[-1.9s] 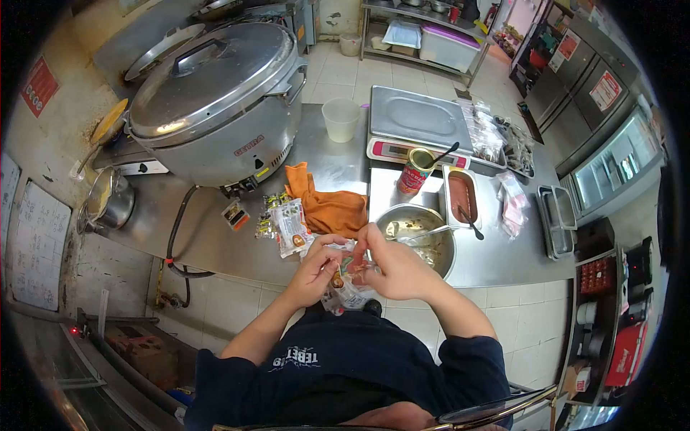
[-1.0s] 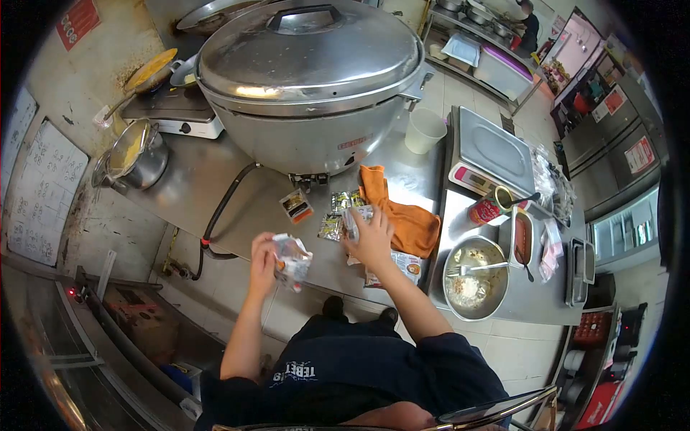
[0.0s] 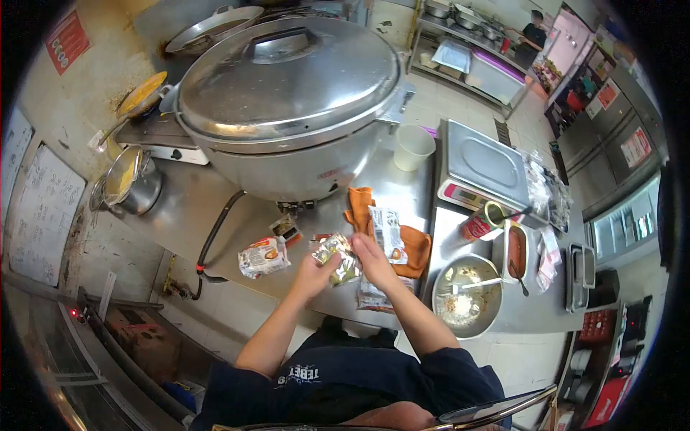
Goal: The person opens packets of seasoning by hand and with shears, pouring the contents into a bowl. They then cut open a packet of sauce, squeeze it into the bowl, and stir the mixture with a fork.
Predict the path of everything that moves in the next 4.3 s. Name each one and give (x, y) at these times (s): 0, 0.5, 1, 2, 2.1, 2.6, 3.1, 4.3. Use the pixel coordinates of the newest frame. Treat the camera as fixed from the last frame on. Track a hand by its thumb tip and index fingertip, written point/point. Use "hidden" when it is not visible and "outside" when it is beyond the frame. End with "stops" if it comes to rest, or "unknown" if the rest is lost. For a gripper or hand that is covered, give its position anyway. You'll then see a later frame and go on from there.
yellow and silver seasoning sachets: (337, 259) (504, 325) (490, 331) (487, 314) (480, 312) (465, 307) (454, 285) (467, 296)
left hand: (341, 255)/(339, 241) (473, 309)/(474, 297) (509, 324)/(507, 316) (497, 303)/(497, 304) (490, 297)/(492, 296) (475, 281)/(477, 284) (473, 278)/(464, 278) (472, 299)/(470, 293)
right hand: (355, 238)/(349, 243) (512, 307)/(509, 305) (514, 320)/(513, 321) (516, 307)/(517, 305) (511, 298)/(512, 297) (492, 299)/(494, 295) (491, 327)/(493, 326) (492, 298)/(489, 296)

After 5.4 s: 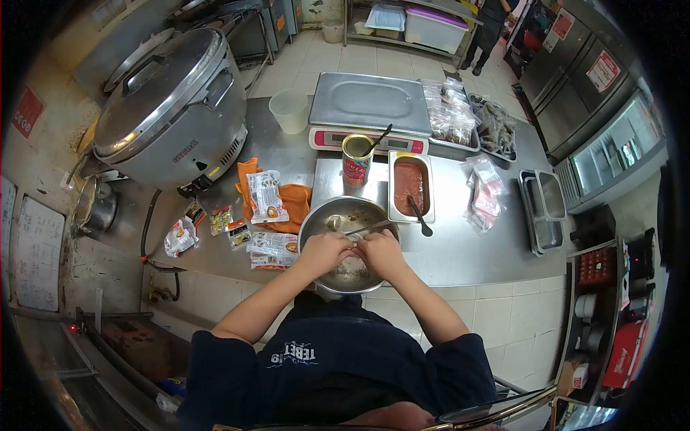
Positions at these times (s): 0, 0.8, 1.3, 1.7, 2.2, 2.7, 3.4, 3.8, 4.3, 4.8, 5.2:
crumpled white and orange noodle wrapper: (180, 237) (180, 237) (180, 237) (180, 237) (184, 231) (192, 251) (194, 268) (187, 251) (184, 239) stops
yellow and silver seasoning sachets: (355, 246) (354, 247) (356, 251) (352, 234) (296, 227) (175, 242) hidden hidden hidden hidden hidden
yellow and silver seasoning sachets: (221, 220) (221, 220) (221, 220) (221, 220) (221, 220) (221, 220) (221, 220) (219, 221) (231, 217) (211, 211) (185, 202)
left hand: (350, 254)/(350, 244) (348, 249)/(355, 226) (346, 254)/(346, 251) (310, 238)/(306, 217) (184, 248)/(172, 221) (193, 262)/(183, 231) (197, 274)/(192, 248) (184, 258)/(173, 239) (179, 243)/(171, 224) (228, 155)/(251, 89) (137, 191)/(148, 160)
right hand: (359, 248)/(364, 247) (359, 256)/(363, 255) (363, 254)/(368, 251) (365, 249)/(359, 233) (298, 236)/(294, 227) (182, 248)/(182, 246) (187, 270)/(188, 264) (197, 232)/(198, 222) (215, 219)/(211, 212) (237, 187)/(241, 186) (139, 192)/(144, 176)

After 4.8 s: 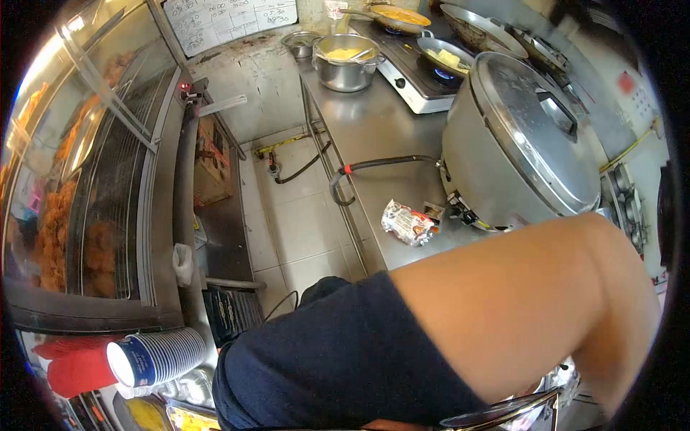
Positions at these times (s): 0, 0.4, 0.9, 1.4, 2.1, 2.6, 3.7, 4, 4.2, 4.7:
yellow and silver seasoning sachets: (471, 264) (506, 275) (485, 328) (467, 363) outside (471, 403) (470, 360) (466, 377) (471, 382) (467, 375)
black and orange sauce sachet: hidden hidden hidden (427, 314) (430, 299) stops
left hand: (591, 399)/(609, 392) (562, 296)/(564, 261) (565, 133)/(568, 125) (419, 314)/(433, 313) (504, 404)/(503, 399) (503, 414)/(504, 410) (499, 374)/(493, 377) (481, 390)/(486, 384) (475, 393)/(481, 391) (479, 390)/(489, 386)
right hand: (494, 274)/(494, 274) (555, 288)/(560, 275) (641, 128)/(640, 135) (496, 370)/(497, 366) (494, 419)/(485, 419) (506, 417)/(506, 416) (474, 415)/(480, 418) (488, 412)/(492, 410) (486, 406)/(492, 403) (483, 399)/(483, 398)

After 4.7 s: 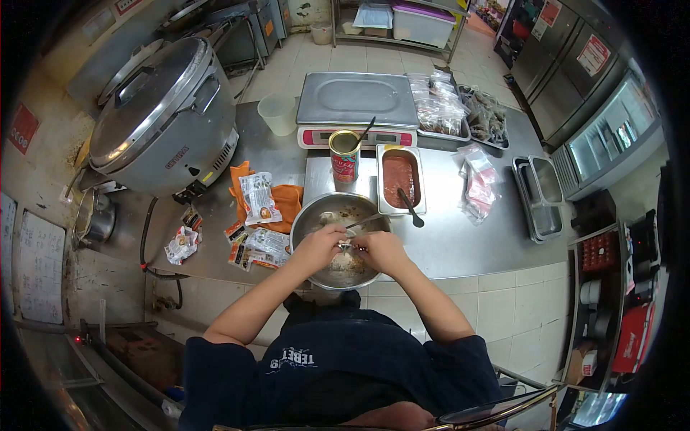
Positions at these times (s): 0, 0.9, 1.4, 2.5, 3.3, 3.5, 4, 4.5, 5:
crumpled white and orange noodle wrapper: (182, 245) (182, 245) (182, 245) (177, 260) (192, 286) (183, 288) (175, 287) (173, 273) (172, 269)
yellow and silver seasoning sachets: (346, 245) (349, 239) (351, 235) (170, 253) hidden hidden hidden hidden hidden
left hand: (339, 249)/(343, 235) (341, 247)/(342, 239) (343, 243)/(341, 239) (181, 268)/(170, 246) (187, 302)/(193, 274) (190, 299)/(195, 274) (184, 300)/(187, 274) (175, 287)/(168, 261) (171, 279)/(170, 264)
right hand: (358, 246)/(359, 245) (355, 245)/(359, 244) (359, 244)/(356, 239) (174, 249)/(171, 247) (169, 270)/(169, 267) (182, 289)/(179, 288) (170, 289)/(172, 287) (185, 238)/(184, 230) (218, 275)/(207, 264)

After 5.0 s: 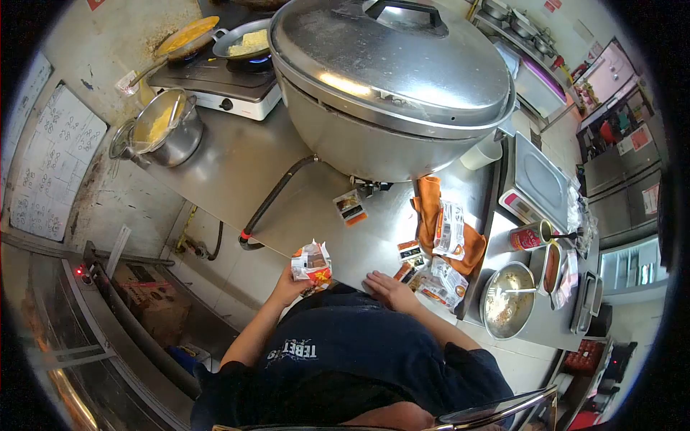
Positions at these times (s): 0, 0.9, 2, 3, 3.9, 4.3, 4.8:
crumpled white and orange noodle wrapper: (312, 265) (354, 284) (395, 298) (544, 297) (439, 299) (432, 294) (438, 293)
white printed noodle wrapper: (450, 230) (450, 230) (450, 230) (484, 243) (411, 304) (404, 258) (409, 302)
small torn foil scrap: (371, 251) (390, 286) hidden hidden hidden hidden hidden
left hand: (315, 281)/(307, 256) (348, 299)/(348, 262) (380, 292)/(386, 281) (481, 236)/(487, 232) (411, 291)/(419, 297) (394, 290)/(404, 294) (404, 301)/(423, 276)
right hand: (377, 291)/(369, 275) (407, 287)/(405, 278) (398, 304)/(407, 292) (535, 302)/(537, 297) (412, 291)/(425, 281) (417, 283)/(422, 273) (414, 300)/(431, 274)

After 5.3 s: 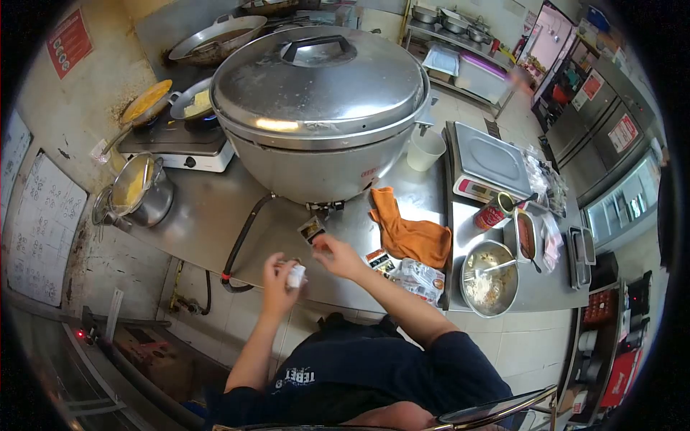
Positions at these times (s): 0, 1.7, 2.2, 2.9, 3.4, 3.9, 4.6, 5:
black and orange sauce sachet: (314, 233) hidden (599, 392) (584, 417) hidden hidden hidden hidden
left hand: (304, 281)/(296, 259) outside unknown

